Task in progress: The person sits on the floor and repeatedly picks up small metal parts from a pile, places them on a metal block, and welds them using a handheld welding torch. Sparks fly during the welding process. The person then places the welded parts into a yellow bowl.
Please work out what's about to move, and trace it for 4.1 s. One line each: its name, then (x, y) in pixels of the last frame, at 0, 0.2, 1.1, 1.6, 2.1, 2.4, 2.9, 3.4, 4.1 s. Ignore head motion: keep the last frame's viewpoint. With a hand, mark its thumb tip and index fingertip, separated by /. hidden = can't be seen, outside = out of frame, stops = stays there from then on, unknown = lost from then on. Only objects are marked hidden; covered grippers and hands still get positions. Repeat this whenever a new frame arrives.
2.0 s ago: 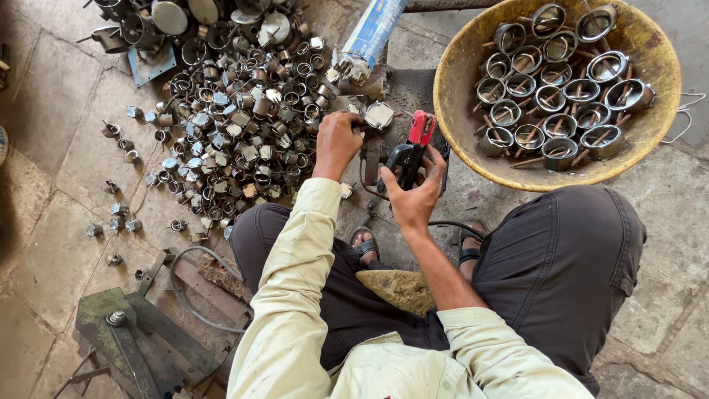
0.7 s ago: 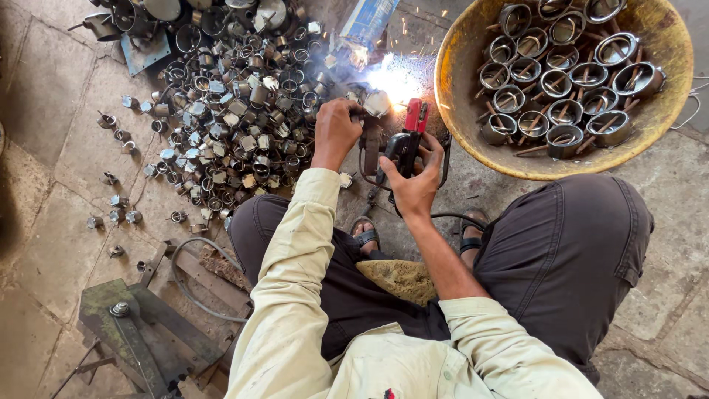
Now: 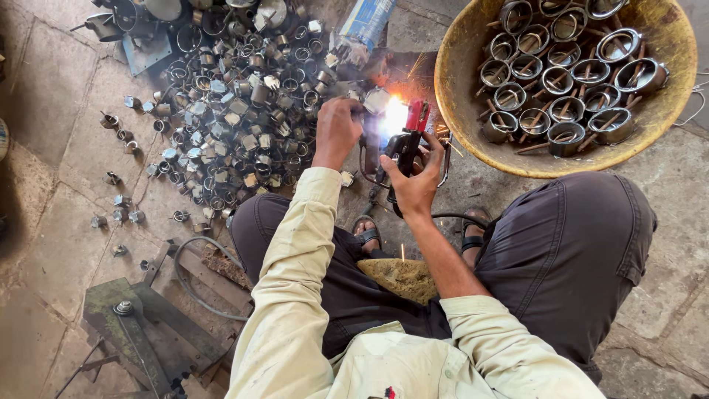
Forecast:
red and black welding electrode holder: (409, 139) (409, 139) (403, 138) (420, 145) (435, 136) (474, 136) (663, 167) (569, 166) (419, 154)
small metal cup with rod: (376, 102) (375, 103) (371, 104) (374, 111) (355, 95) (268, 81) hidden hidden hidden
small metal cup with rod: (500, 125) (500, 125) (500, 125) (500, 125) (500, 125) (500, 125) (494, 133) (487, 121) (381, 110)
left hand: (357, 121)/(360, 109) (360, 116)/(359, 113) (353, 119)/(354, 107) (353, 124)/(356, 109) (328, 115)/(331, 103) (269, 79)/(252, 84) (498, 147)/(525, 140) (483, 126)/(498, 115) (358, 124)/(361, 117)
right hand: (383, 159)/(423, 132) (385, 159)/(424, 134) (377, 160)/(416, 132) (397, 160)/(436, 138) (413, 155)/(446, 127) (458, 153)/(488, 128) (708, 175)/(663, 148) (599, 164)/(562, 152) (398, 168)/(421, 150)

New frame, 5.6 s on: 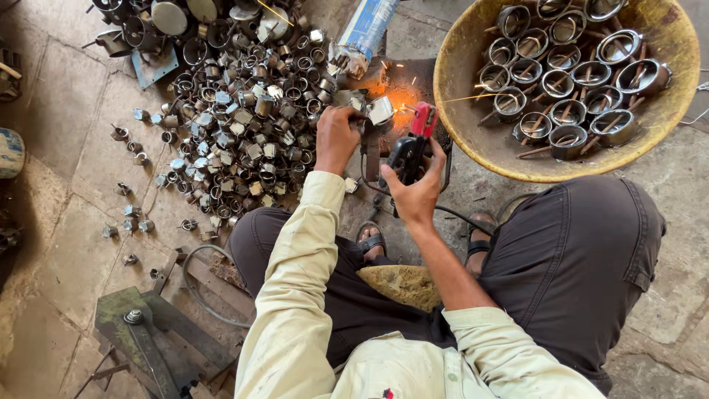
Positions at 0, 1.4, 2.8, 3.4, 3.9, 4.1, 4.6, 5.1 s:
red and black welding electrode holder: (413, 143) (414, 140) (413, 143) (417, 138) (412, 138) (413, 140) (426, 132) (456, 125)
left hand: (354, 121)/(361, 117) (358, 118)/(363, 115) (358, 116)/(362, 114) (355, 121)/(362, 112) (358, 119)/(365, 116) (358, 118)/(364, 115) (357, 119)/(363, 114) (361, 118)/(358, 102)
right hand: (384, 167)/(428, 137) (384, 165)/(424, 137) (384, 168)/(421, 138) (392, 162)/(430, 134) (388, 164)/(426, 134) (388, 164)/(423, 135) (402, 158)/(438, 127) (449, 132)/(447, 120)

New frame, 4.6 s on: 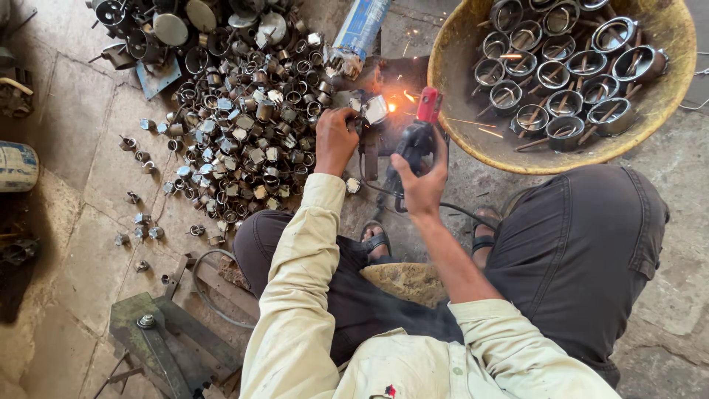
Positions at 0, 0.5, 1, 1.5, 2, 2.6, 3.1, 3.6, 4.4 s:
red and black welding electrode holder: (418, 133) (446, 125) (670, 135) (664, 141) (658, 142) (442, 155) (415, 145) (412, 140) (406, 139)
small metal cup with rod: (374, 110) (373, 107) (230, 79) hidden hidden hidden hidden hidden hidden
small metal cup with rod: (530, 120) (530, 120) (530, 120) (545, 130) (538, 137) (378, 123) (377, 115) stops
left hand: (351, 123)/(357, 117) (355, 121)/(351, 106) (242, 97)/(234, 98) (520, 150)/(549, 137) (519, 132)/(537, 126) (363, 126)/(360, 121) (352, 125)/(363, 114) stops
right hand: (395, 159)/(430, 127) (440, 132)/(438, 120) outside/(659, 121) (704, 140)/(651, 132) (697, 140)/(650, 133) (432, 169)/(434, 153) (388, 171)/(420, 143) (386, 170)/(423, 136) (383, 169)/(420, 133)

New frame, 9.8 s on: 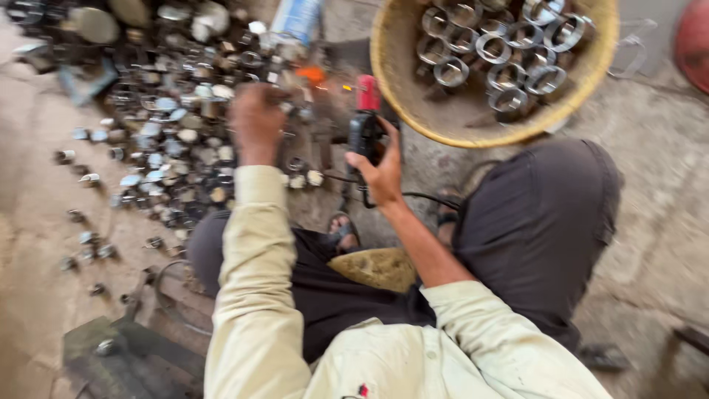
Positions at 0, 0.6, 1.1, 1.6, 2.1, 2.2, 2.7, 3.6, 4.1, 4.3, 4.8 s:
red and black welding electrode holder: (364, 122) (490, 104) (509, 109) (452, 112) (364, 139) (366, 136) (363, 130) stops
small metal cup with rod: (450, 74) (450, 74) (451, 81) (335, 103) (327, 108) (329, 106) stops
left hand: (270, 102)/(268, 94) (430, 112)/(446, 77) (434, 99)/(444, 69) (323, 107)/(319, 100) (311, 117)/(310, 110) (314, 118)/(311, 109) (311, 123)/(313, 113) (308, 122)/(316, 110) stops
right hand: (350, 156)/(375, 118) (468, 123)/(495, 100) (497, 118)/(517, 100) (438, 130)/(460, 102) (349, 162)/(373, 131) (348, 164)/(372, 133) (345, 162)/(375, 125) (343, 163)/(371, 124) (343, 161)/(370, 123) (343, 162)/(370, 123) (347, 159)/(375, 121)

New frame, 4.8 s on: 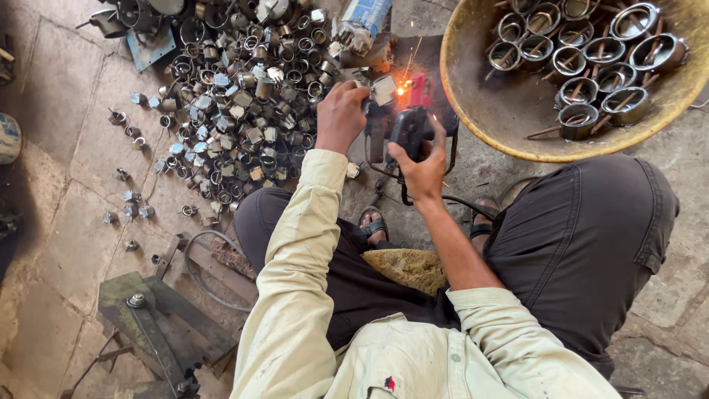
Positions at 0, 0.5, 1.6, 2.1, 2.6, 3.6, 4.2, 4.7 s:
red and black welding electrode holder: (413, 117) (407, 117) (413, 116) (407, 119) (405, 119) (421, 130) (426, 138) (428, 134)
small metal cup with rod: (383, 90) (382, 89) (381, 91) (380, 90) (380, 90) (376, 92) (376, 90) (368, 104)
left hand: (358, 103)/(368, 94) (355, 103)/(366, 91) (358, 101)/(365, 94) (353, 104)/(363, 94) (355, 104)/(365, 93) (350, 104)/(356, 92) (354, 109)/(357, 102) (340, 104)/(344, 105)
right hand: (390, 147)/(425, 115) (386, 147)/(420, 114) (389, 145)/(423, 116) (387, 149)/(418, 117) (385, 150)/(415, 117) (406, 148)/(417, 128) (411, 157)/(423, 136) (420, 156)/(419, 126)

